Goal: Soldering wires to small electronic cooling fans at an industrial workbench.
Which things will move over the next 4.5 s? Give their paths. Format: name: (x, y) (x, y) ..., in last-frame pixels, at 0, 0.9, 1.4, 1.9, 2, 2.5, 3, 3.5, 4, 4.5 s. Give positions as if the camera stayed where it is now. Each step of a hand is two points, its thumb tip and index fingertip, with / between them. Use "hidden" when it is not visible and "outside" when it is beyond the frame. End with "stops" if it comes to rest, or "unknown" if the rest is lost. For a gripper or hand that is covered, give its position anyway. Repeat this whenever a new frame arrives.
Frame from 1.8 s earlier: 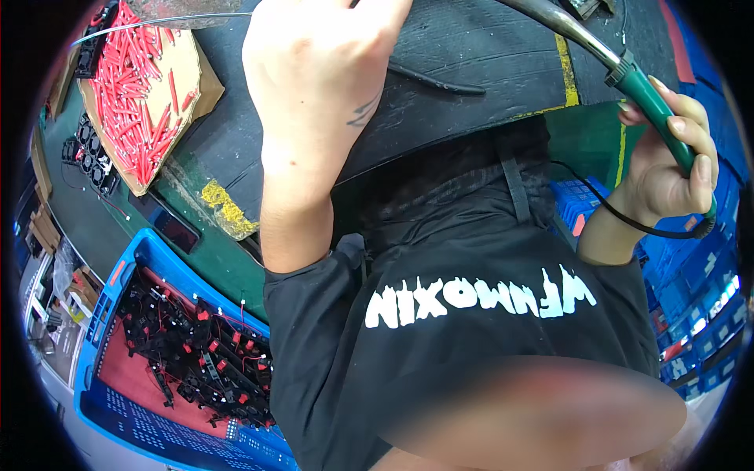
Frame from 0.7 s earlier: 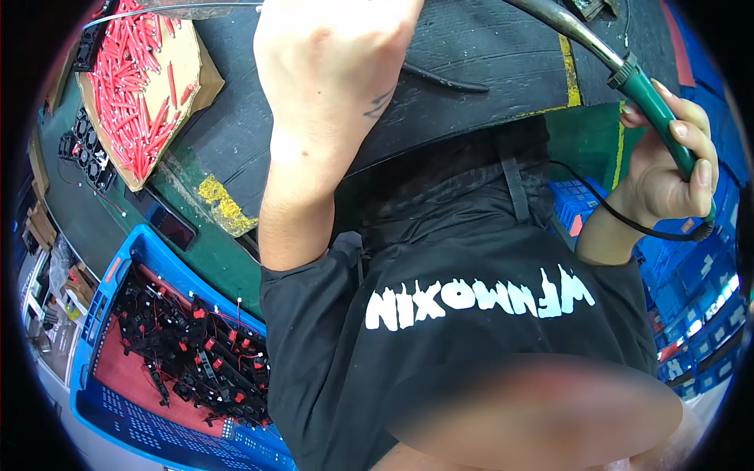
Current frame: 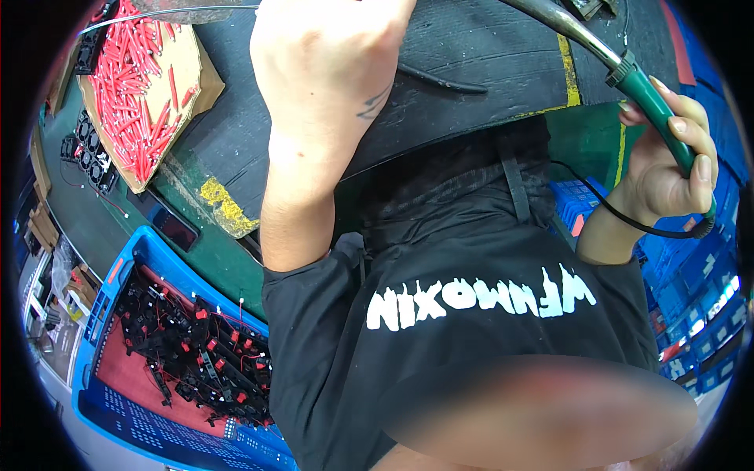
green-handled soldering iron: (622, 71) (654, 103) (645, 99) (643, 111) (644, 110) (647, 111) (649, 111) (645, 110) (631, 86) (617, 74)
long silver solder wire: (233, 8) (177, 93) (75, 180) (103, 162) stops
left hand: outside (394, 39)/(375, 26) (134, 136)/(123, 133) (161, 56)/(146, 61) (160, 61)/(148, 65) (155, 54)/(144, 63) (169, 75)/(176, 38) outside outside outside
right hand: (703, 169)/(671, 111) (705, 198)/(689, 149) (696, 175)/(680, 139) (689, 182)/(672, 148) (688, 181)/(673, 147) (687, 178)/(676, 148) (690, 178)/(678, 150) (694, 185)/(679, 154) (700, 170)/(679, 133) (701, 163)/(669, 116)

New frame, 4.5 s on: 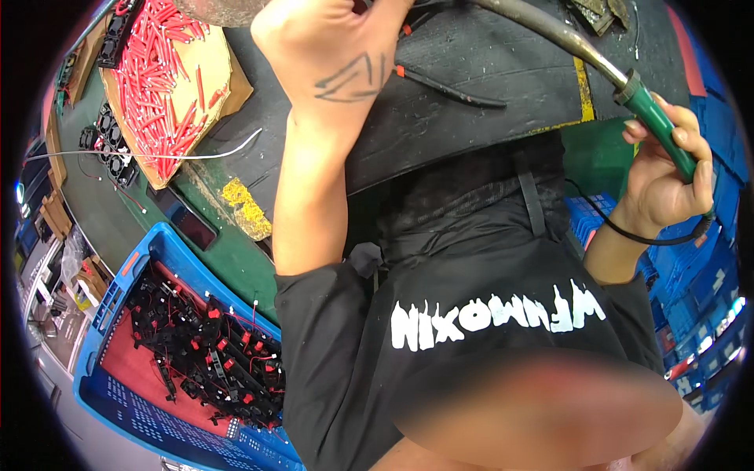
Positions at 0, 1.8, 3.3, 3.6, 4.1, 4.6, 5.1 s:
green-handled soldering iron: (628, 88) (622, 87) (612, 85) (607, 84) stops
right hand: (708, 173)/(677, 127) (700, 174)/(668, 128) (695, 174)/(662, 132) (689, 176)/(656, 135) (685, 175)/(653, 138) (684, 173)/(651, 141) (684, 171)/(651, 144)

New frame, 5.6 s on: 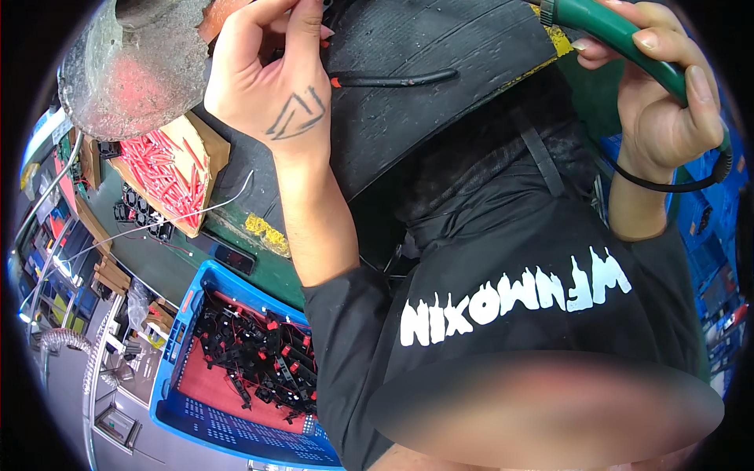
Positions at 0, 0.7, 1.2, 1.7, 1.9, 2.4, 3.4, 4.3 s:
green-handled soldering iron: (551, 8) (574, 12) (604, 1) outside outside outside outside hidden
short red wire: hidden (321, 35) outside outside outside outside hidden hidden
left hand: outside outside outside (309, 1)/outside outside outside outside outside

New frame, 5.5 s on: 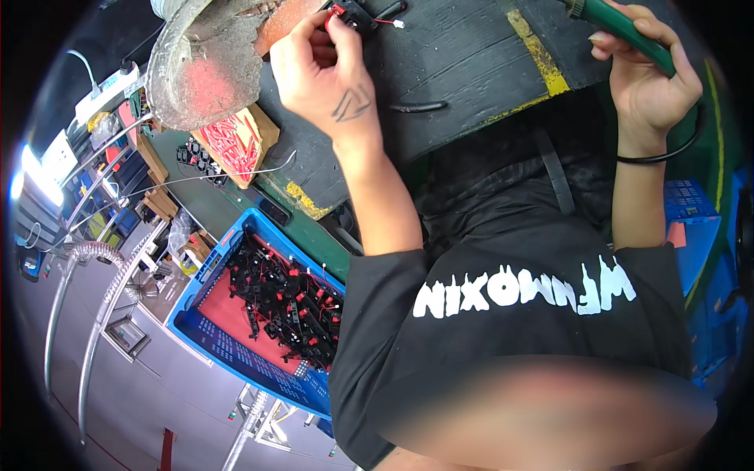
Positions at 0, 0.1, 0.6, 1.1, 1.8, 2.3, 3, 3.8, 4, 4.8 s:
green-handled soldering iron: (577, 6) (579, 8) (599, 16) (636, 23) hidden hidden outside outside outside outside
long silver solder wire: (191, 179) (191, 179) (191, 179) (199, 188) (213, 123) (219, 114) stops
left hand: (327, 18)/(316, 18) (308, 50)/(302, 39) (304, 155)/(290, 133) (279, 174)/(273, 170) (304, 58)/(287, 23) (318, 57)/(308, 26) (318, 56)/(302, 26) (323, 51)/(313, 28) (322, 49)/(312, 26) (329, 47)/(308, 35)

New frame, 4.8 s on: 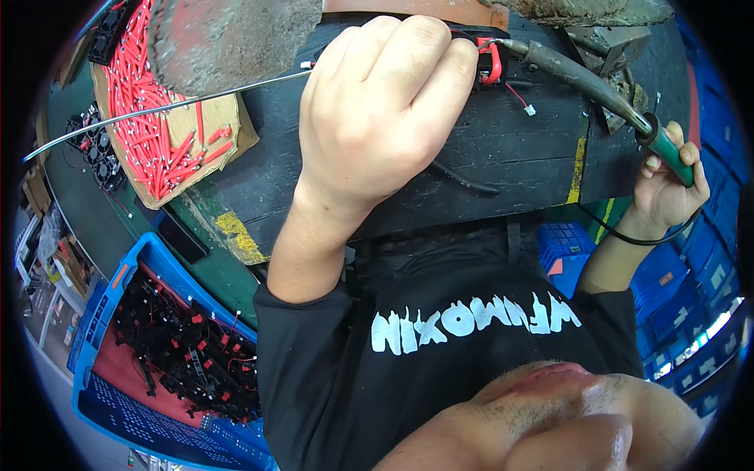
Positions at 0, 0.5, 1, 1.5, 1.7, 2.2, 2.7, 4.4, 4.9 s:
green-handled soldering iron: (648, 131) (646, 126) (648, 127) (648, 127) (648, 127) (647, 127) (645, 125) (662, 119) (652, 117)
right hand: (700, 167)/(683, 154) (700, 161)/(683, 149) (701, 161)/(683, 151) (701, 161)/(684, 155) (701, 162)/(684, 155) (700, 160)/(683, 152) (700, 159)/(682, 152) (721, 164)/(699, 151) (704, 154)/(688, 150)

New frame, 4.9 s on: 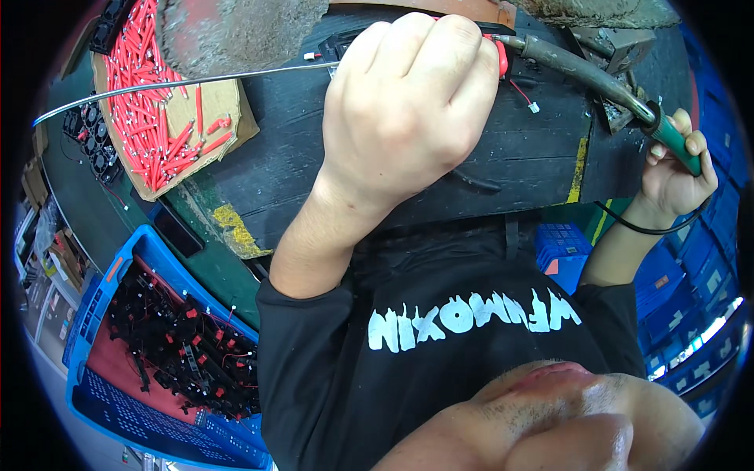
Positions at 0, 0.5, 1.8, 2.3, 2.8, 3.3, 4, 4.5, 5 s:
green-handled soldering iron: (654, 120) (650, 121) (651, 123) (656, 128) (659, 178) (657, 166) (657, 186) (657, 196) (651, 207)
long silver solder wire: hidden hidden (287, 70) (270, 76) (223, 124) (190, 215) (215, 212) stops
right hand: (704, 158)/(688, 154) (703, 156)/(686, 149) (702, 157)/(686, 153) (701, 165)/(688, 158) (676, 209)/(672, 197) (672, 199)/(667, 183) (675, 234)/(670, 213) (663, 250)/(669, 223) (644, 256)/(655, 240)

